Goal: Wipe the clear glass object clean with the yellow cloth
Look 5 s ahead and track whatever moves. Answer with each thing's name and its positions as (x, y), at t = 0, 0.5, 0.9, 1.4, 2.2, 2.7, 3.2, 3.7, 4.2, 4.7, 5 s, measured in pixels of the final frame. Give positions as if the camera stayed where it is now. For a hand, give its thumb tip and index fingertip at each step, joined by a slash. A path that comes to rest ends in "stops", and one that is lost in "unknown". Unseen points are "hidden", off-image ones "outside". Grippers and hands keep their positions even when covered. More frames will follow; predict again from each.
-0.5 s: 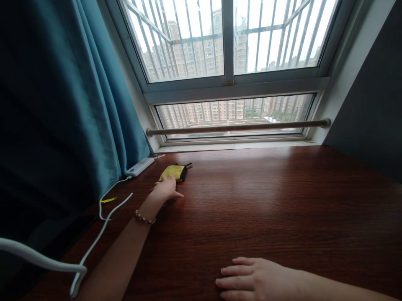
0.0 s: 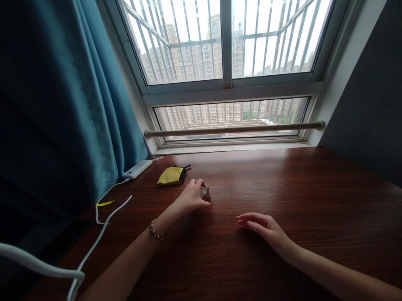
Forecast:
clear glass ashtray: (205, 194) (227, 208) (228, 207) (228, 206) (227, 206) (227, 206) (227, 206) (231, 211) (240, 191) stops
yellow cloth with black trim: (172, 176) (172, 176) (172, 176) (172, 176) (173, 176) (190, 172) (264, 181) (278, 185) (253, 195) (259, 205) (258, 209)
left hand: (208, 198)/(204, 186) (235, 226)/(226, 186) (236, 227)/(219, 185) (237, 227)/(221, 185) (184, 180)/(180, 176) (187, 166)/(187, 166) (269, 206)/(276, 192) (229, 207)/(225, 206) (240, 191)/(239, 189) (247, 210)/(238, 182) (242, 204)/(238, 184)
right hand: (248, 225)/(240, 220) (250, 229)/(240, 209) (250, 231)/(240, 208) (249, 234)/(240, 209) (247, 228)/(239, 210) (252, 217)/(246, 204) (273, 180)/(272, 180) (266, 184)/(265, 185) (244, 188)/(245, 177) (242, 191)/(245, 199) (240, 194)/(239, 198)

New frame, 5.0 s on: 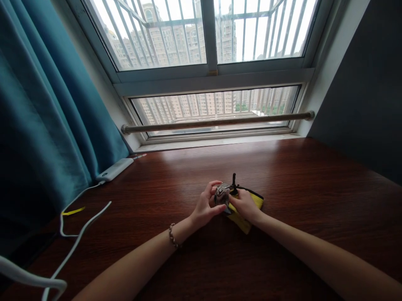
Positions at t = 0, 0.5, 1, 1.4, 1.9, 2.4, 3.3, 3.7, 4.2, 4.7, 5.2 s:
left hand: (225, 206)/(222, 183) (229, 212)/(224, 185) (230, 213)/(221, 179) (224, 200)/(227, 185) (227, 204)/(216, 176) (229, 220)/(225, 185) (232, 217)/(223, 179) (227, 206)/(226, 187) (229, 216)/(224, 181) (224, 207)/(227, 189) (216, 191)/(224, 193)
right hand: (225, 194)/(224, 197) (223, 194)/(225, 199) (226, 190)/(231, 205) (225, 192)/(230, 203) (228, 188)/(230, 199) (226, 196)/(227, 203) (227, 193)/(229, 202) (228, 194)/(230, 202) (226, 195)/(227, 198) (227, 195)/(231, 198) (230, 192)/(230, 196)

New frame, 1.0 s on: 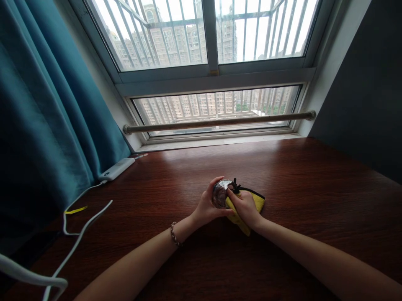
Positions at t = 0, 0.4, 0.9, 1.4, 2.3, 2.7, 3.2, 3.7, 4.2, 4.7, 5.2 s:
clear glass ashtray: (222, 194) (221, 192) (218, 188) (222, 197) (221, 193) (221, 195) (221, 193) (220, 197) (221, 200) (217, 185) (218, 191)
yellow cloth with black trim: (243, 211) (242, 211) (240, 207) (242, 208) (241, 208) (240, 209) (241, 208) (241, 209) (240, 209) (246, 186) (230, 191)
left hand: (231, 212)/(222, 178) (225, 199)/(228, 185) (228, 203)/(217, 176) (230, 219)/(226, 185) (232, 216)/(224, 178) (228, 205)/(227, 186) (230, 215)/(225, 180) (225, 206)/(228, 189) (217, 190)/(225, 192) (209, 185)/(220, 179) (226, 206)/(221, 179)
right hand: (227, 189)/(232, 204) (226, 191)/(231, 202) (229, 188)/(231, 198) (226, 195)/(228, 202) (227, 193)/(230, 201) (229, 193)/(231, 201) (227, 194)/(228, 197) (228, 194)/(232, 197) (231, 191)/(231, 195) (254, 167)/(250, 169) (222, 209)/(222, 197)

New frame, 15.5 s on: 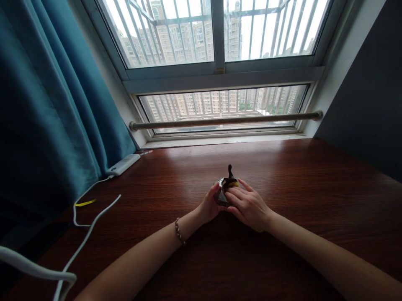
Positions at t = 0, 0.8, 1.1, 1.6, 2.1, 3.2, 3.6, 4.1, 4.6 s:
clear glass ashtray: (224, 192) (221, 192) (224, 190) (225, 192) (222, 187) (231, 199) (231, 197) (232, 200) (230, 195)
yellow cloth with black trim: (232, 186) (246, 205) (250, 195) (243, 205) (240, 204) (247, 213) (246, 212) (248, 209) (244, 218)
left hand: (219, 182)/(231, 185) (216, 181)/(230, 187) (214, 179)/(231, 189) (217, 180)/(232, 190) (225, 190)/(223, 179) (236, 212)/(227, 190) (239, 218)/(229, 185) (240, 215)/(230, 184) (232, 206)/(228, 185)
right hand: (229, 208)/(225, 197) (239, 192)/(236, 188) (257, 173)/(255, 174) (239, 184)/(232, 179) (238, 185)/(232, 181) (236, 190)/(230, 189) (239, 187)/(235, 190) (240, 189)/(237, 188) (234, 190)/(234, 200)

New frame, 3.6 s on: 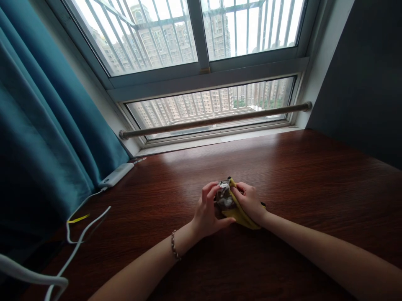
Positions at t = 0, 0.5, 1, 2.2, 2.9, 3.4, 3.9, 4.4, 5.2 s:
yellow cloth with black trim: (241, 212) (241, 208) (239, 218) (242, 220) (243, 214) (244, 223) (245, 221) (242, 224) (245, 215)
left hand: (233, 218)/(220, 186) (235, 215)/(221, 185) (226, 207)/(218, 187) (229, 211)/(223, 191) (230, 208)/(221, 183) (225, 208)/(221, 185) (229, 215)/(224, 179) (228, 212)/(213, 187) (230, 210)/(222, 184)
right hand: (231, 187)/(229, 190) (232, 189)/(230, 189) (227, 191)/(228, 200) (227, 194)/(226, 199) (234, 189)/(235, 193) (231, 191)/(232, 198) (232, 191)/(235, 197) (228, 191)/(231, 201) (233, 190)/(234, 191)

